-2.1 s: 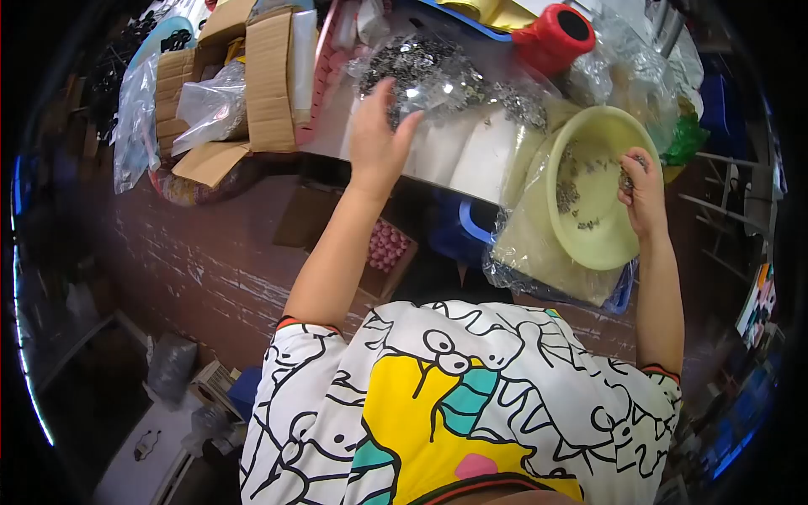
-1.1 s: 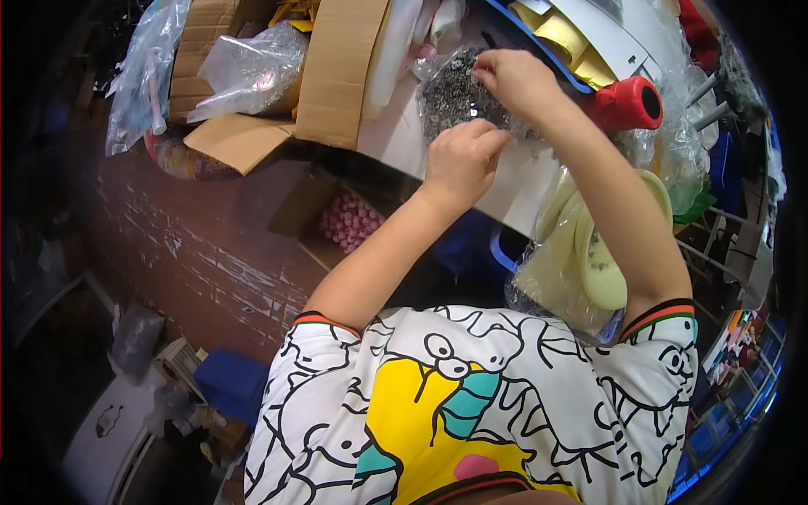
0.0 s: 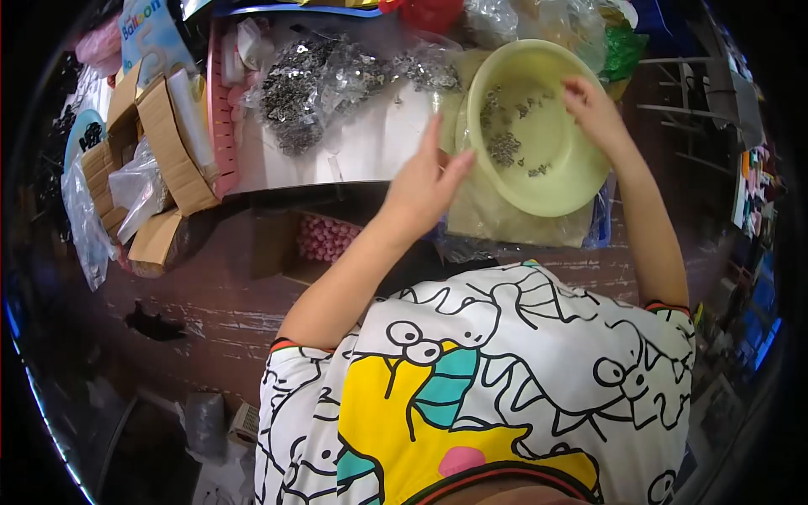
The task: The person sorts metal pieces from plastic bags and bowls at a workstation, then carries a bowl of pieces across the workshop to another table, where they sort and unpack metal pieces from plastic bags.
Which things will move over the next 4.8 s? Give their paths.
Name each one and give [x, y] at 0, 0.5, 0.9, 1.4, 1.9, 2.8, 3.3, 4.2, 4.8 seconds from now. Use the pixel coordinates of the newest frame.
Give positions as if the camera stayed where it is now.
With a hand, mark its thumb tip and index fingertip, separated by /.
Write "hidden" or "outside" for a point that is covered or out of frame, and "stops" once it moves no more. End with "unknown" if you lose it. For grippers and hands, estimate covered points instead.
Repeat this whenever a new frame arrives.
handful of small metal pieces: [502, 145] [502, 145] [502, 145] [502, 145] [499, 121] [536, 104] [411, 74] hidden hidden
left hand: [471, 157]/[436, 122] [494, 164]/[484, 145] [494, 156]/[493, 134] [494, 159]/[495, 141] [494, 160]/[492, 143] [477, 172]/[440, 124] [333, 130]/[320, 108] [329, 131]/[327, 123] [417, 147]/[403, 116]
right hand: [562, 96]/[563, 84] [547, 124]/[536, 109] [536, 134]/[520, 131] [528, 137]/[516, 118] [496, 140]/[493, 98] [525, 104]/[526, 103] [463, 36]/[447, 35] [287, 79]/[287, 79] [542, 104]/[542, 95]

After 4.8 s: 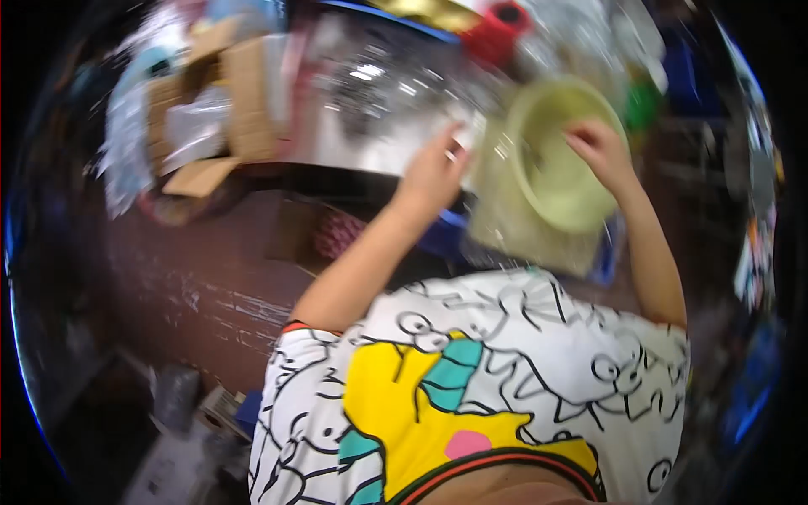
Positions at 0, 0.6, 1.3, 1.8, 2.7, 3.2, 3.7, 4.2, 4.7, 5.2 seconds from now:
clear plastic bag of metal pieces: [379, 86] [379, 86] [379, 86] [379, 86] [379, 86] [379, 86] [378, 83] [416, 86] [380, 86] [379, 82]
handful of small metal pieces: [533, 158] [533, 158] [537, 156] [537, 162] [575, 148] [363, 68] hidden hidden hidden hidden
left hand: [469, 153]/[460, 128] [525, 183]/[513, 148] [525, 180]/[517, 149] [524, 179]/[517, 149] [473, 179]/[455, 149] [362, 115]/[351, 99] [356, 67]/[368, 64] [386, 107]/[393, 91] [343, 99]/[323, 79] [343, 58]/[343, 54]
right hand: [570, 140]/[571, 133] [559, 130]/[558, 121] [537, 168]/[529, 139] [527, 170]/[527, 158] [561, 152]/[561, 144] [373, 76]/[368, 65] [380, 93]/[369, 92] [555, 158]/[553, 147] [453, 86]/[439, 69] [421, 89]/[416, 85]

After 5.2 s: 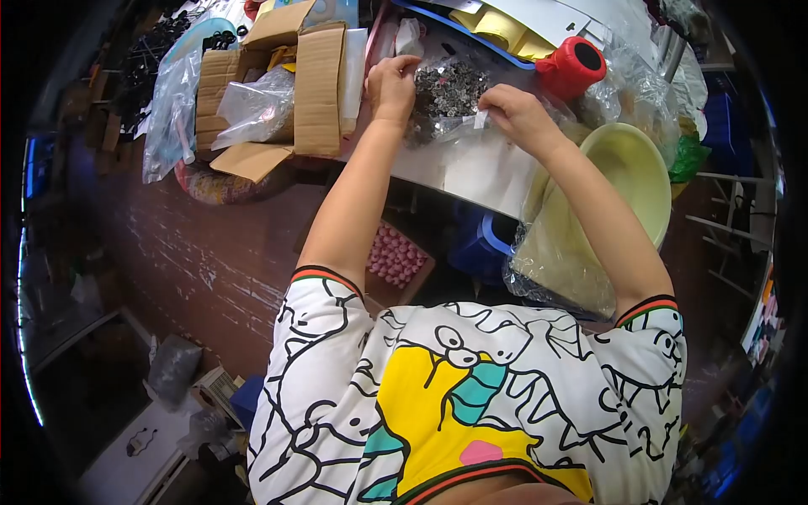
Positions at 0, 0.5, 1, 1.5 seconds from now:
clear plastic bag of metal pieces: [448, 96] [437, 115] [428, 105] [440, 98]
left hand: [413, 64]/[414, 61] [428, 82]/[433, 77] [423, 143]/[389, 109] [436, 112]/[407, 60]
right hand: [491, 111]/[486, 106] [449, 85]/[445, 76] [451, 77]/[454, 74] [452, 74]/[455, 75]

